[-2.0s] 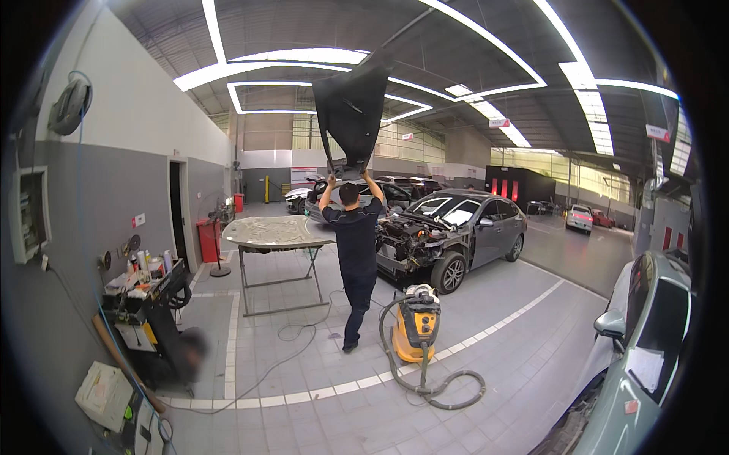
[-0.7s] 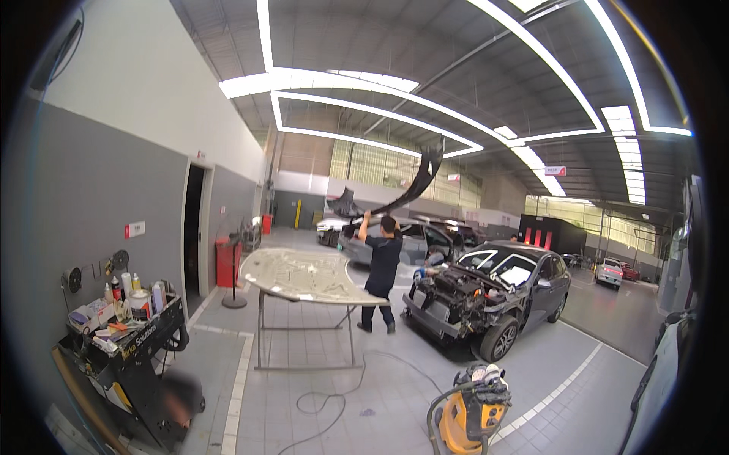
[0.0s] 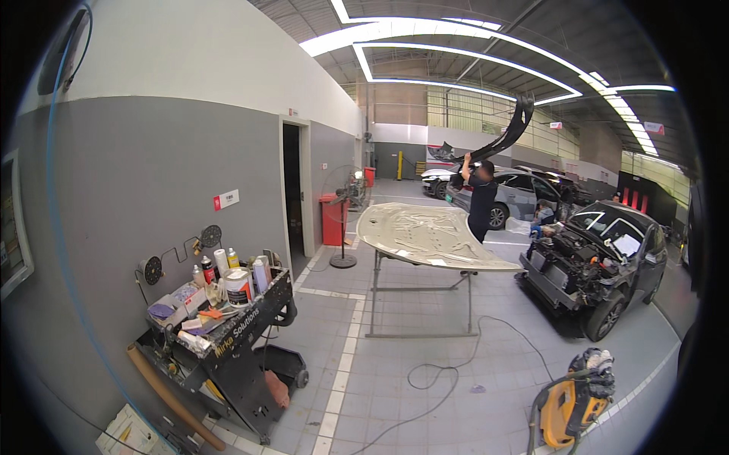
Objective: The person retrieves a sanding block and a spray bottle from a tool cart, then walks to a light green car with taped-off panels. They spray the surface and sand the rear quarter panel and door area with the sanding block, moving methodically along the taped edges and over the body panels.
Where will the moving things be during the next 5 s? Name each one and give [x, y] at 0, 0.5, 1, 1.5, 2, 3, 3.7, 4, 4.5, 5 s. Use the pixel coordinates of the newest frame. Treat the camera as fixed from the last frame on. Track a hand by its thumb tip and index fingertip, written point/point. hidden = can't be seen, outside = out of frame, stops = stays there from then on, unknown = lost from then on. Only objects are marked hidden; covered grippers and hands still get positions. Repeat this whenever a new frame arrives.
pink-white sanding sponge: hidden [313, 383] [262, 345] [218, 330] stops
teal sandpaper sheet: hidden hidden hidden [226, 302] [226, 302] hidden [214, 294] [201, 295] [184, 331] [218, 329]
grey rectangular interface pad: hidden hidden hidden hidden hidden hidden hidden hidden [218, 325] [243, 318]
left hand: outside [320, 396]/[322, 403] [271, 359]/[270, 368] [218, 343]/[217, 340] [207, 339]/[204, 341] [229, 317]/[229, 319] [206, 299]/[205, 300] [195, 301]/[192, 300] [167, 333]/[169, 334] [206, 331]/[206, 330]

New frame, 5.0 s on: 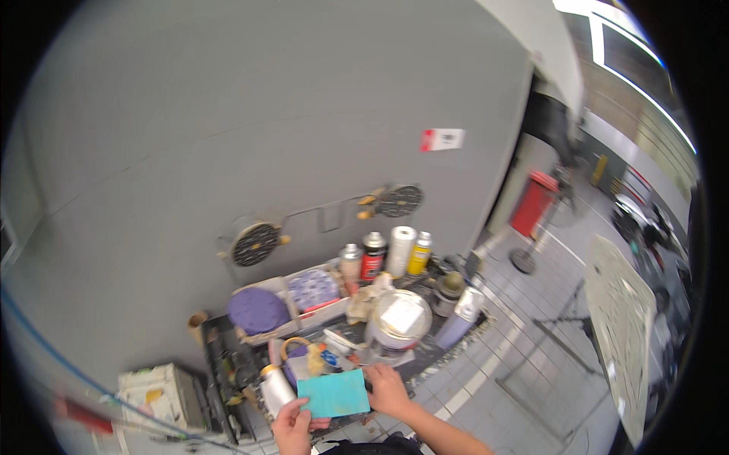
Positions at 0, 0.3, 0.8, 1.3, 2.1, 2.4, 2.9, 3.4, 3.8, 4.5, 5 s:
teal sandpaper sheet: [334, 394] [413, 409] hidden hidden hidden hidden [409, 364] stops
teal sandpaper sheet: hidden hidden hidden hidden hidden hidden hidden hidden hidden [466, 376] [496, 427]
grey rectangular interface pad: [385, 397] [416, 413] hidden hidden outside outside outside outside outside [463, 436] [497, 443]
black tool cart drawer: hidden hidden [462, 355] [462, 355] [453, 358] [436, 357] [467, 378] [504, 402] [504, 402] [504, 402] [483, 379]
left hand: [308, 411]/[310, 401] [385, 430]/[394, 419] [428, 443]/[423, 446] [452, 436]/[445, 437] [422, 397]/[416, 391] [385, 398]/[381, 392] [434, 438]/[431, 434] [447, 441]/[450, 438] [446, 417]/[440, 416] [468, 365]/[468, 358] [499, 444]/[506, 431]
right hand: [354, 389]/[363, 371] [417, 408]/[415, 395] [448, 424]/[439, 429] [456, 427]/[449, 427] outside outside outside outside outside [465, 436]/[459, 432] [500, 445]/[498, 434]

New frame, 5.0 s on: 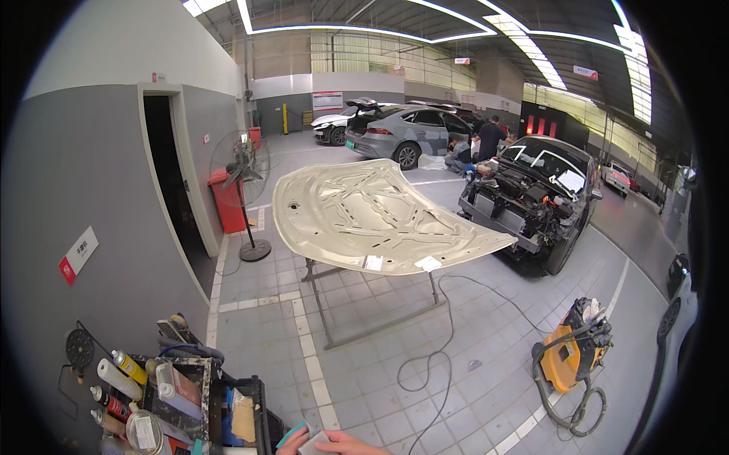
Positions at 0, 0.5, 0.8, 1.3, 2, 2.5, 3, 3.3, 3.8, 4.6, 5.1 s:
teal sandpaper sheet: [293, 440] [300, 429] [318, 447] [347, 449] [345, 447] [302, 450] outside hidden hidden outside [540, 454]
grey rectangular interface pad: [316, 445] [355, 441] [366, 436] [359, 422] hidden hidden hidden hidden hidden outside [543, 454]
blue and silver pneumatic sander: outside outside outside outside outside outside outside outside [281, 432] outside outside
left hand: [315, 447]/[311, 430] [292, 433]/[289, 428] [309, 444]/[315, 439] [337, 444]/[344, 441] [339, 442]/[344, 443] outside outside outside outside outside/[511, 452] outside/[543, 442]
right hand: [319, 445]/[308, 438] [360, 433]/[349, 430] [381, 418]/[364, 412] [393, 404]/[335, 411] [354, 420]/[335, 412] [308, 432]/[296, 419] outside outside [302, 449]/[307, 440] outside outside

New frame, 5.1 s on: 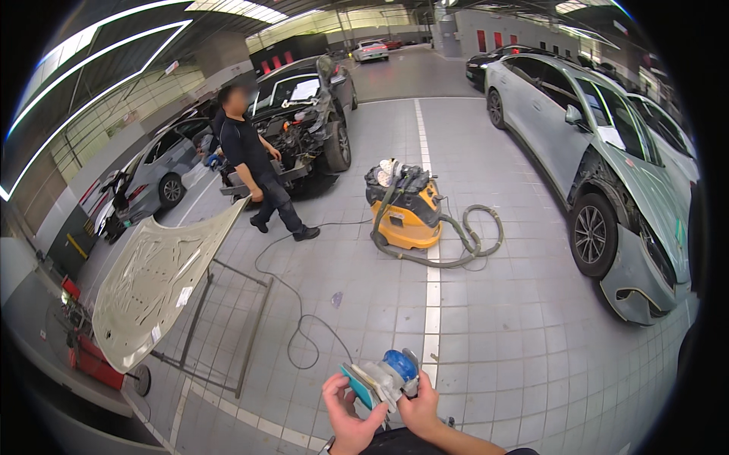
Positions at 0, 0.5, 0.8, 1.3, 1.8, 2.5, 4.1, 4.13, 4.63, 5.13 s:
teal sandpaper sheet: [358, 388] [382, 361] [412, 337] [522, 257] [542, 211] [515, 133] [436, 78] [434, 79] [423, 72] [425, 64]
blue and silver pneumatic sander: [387, 377] [404, 354] [428, 326] [515, 255] [539, 202] [520, 123] [442, 72] [441, 72] [428, 67] [429, 60]
blue air hose: hidden hidden hidden hidden hidden [532, 196] [468, 104] [467, 103] [448, 87] [444, 78]
left hand: [384, 407]/[343, 378] [376, 376]/[353, 351] [418, 376]/[413, 377] [503, 269]/[507, 263] [526, 207]/[531, 209] [508, 130]/[511, 133] [434, 77]/[436, 80] [432, 77]/[434, 80] [419, 70]/[421, 72] [422, 62]/[423, 64]
right hand: [396, 390]/[409, 367] [393, 370]/[400, 361] [417, 347]/[418, 341] [509, 278]/[499, 290] [535, 217]/[527, 240] [545, 212]/[542, 219] [501, 122]/[502, 125] [499, 120]/[500, 123] [475, 96]/[475, 97] [469, 87]/[469, 88]

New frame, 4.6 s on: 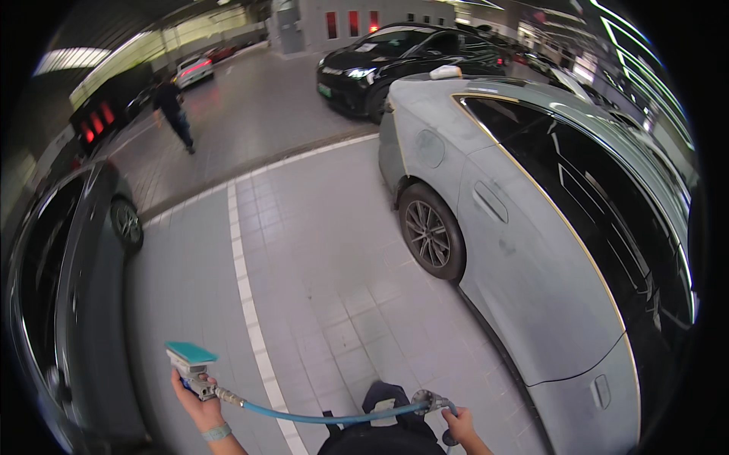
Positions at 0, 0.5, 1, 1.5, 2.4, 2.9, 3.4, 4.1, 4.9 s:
teal sandpaper sheet: [191, 351] [193, 208] [234, 108] [306, 57] [453, 83] [473, 82] [472, 82] [492, 84] [483, 83]
blue and silver pneumatic sander: [194, 372] [189, 223] [227, 115] [297, 60] [447, 81] [466, 79] [466, 78] [487, 80] [476, 79]
blue air hose: [328, 420] [285, 265] [286, 154] [318, 106] [391, 82] [409, 63] [432, 58] [446, 56] [440, 59]
left hand: [173, 371]/[183, 365] [176, 214]/[186, 214] [221, 107]/[224, 111] [294, 52]/[297, 56] [444, 83]/[450, 77] [464, 81]/[471, 76] [464, 81]/[471, 76] [484, 83]/[492, 78] [473, 82]/[480, 76]
right hand: [441, 411]/[446, 423] [393, 289]/[395, 301] [361, 218]/[365, 226] [351, 213]/[359, 220] [377, 100]/[389, 108] [397, 103]/[406, 110] [405, 105]/[410, 110] [407, 108]/[412, 113] [407, 111]/[410, 116]

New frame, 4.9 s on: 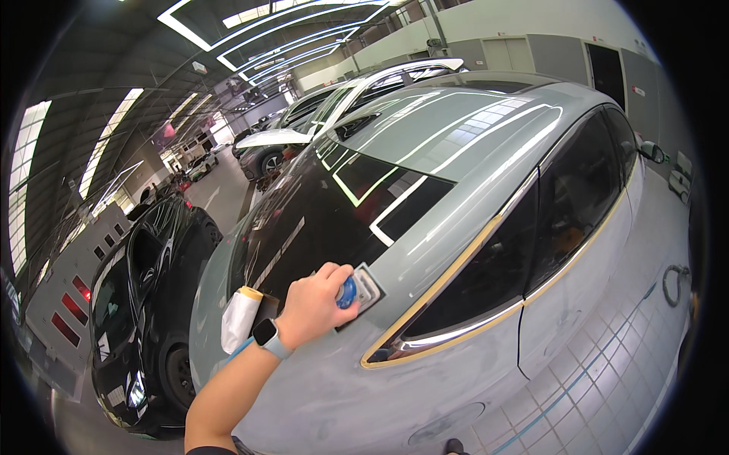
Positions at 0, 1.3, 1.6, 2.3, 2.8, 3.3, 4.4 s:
teal sandpaper sheet: [374, 280] [364, 306] [396, 275] [409, 265] [356, 319] [408, 275] [393, 292]
blue and silver pneumatic sander: [350, 291] [346, 322] [380, 291] [394, 282] [342, 339] [395, 299] [383, 317]
blue air hose: [241, 347] [235, 384] [249, 363] [268, 357] [249, 403] [280, 380] [284, 397]
left hand: [355, 303]/[349, 274] [351, 329]/[344, 305] [380, 304]/[376, 275] [396, 291]/[390, 266] [347, 346]/[339, 323] [394, 311]/[391, 282] [383, 329]/[380, 303]

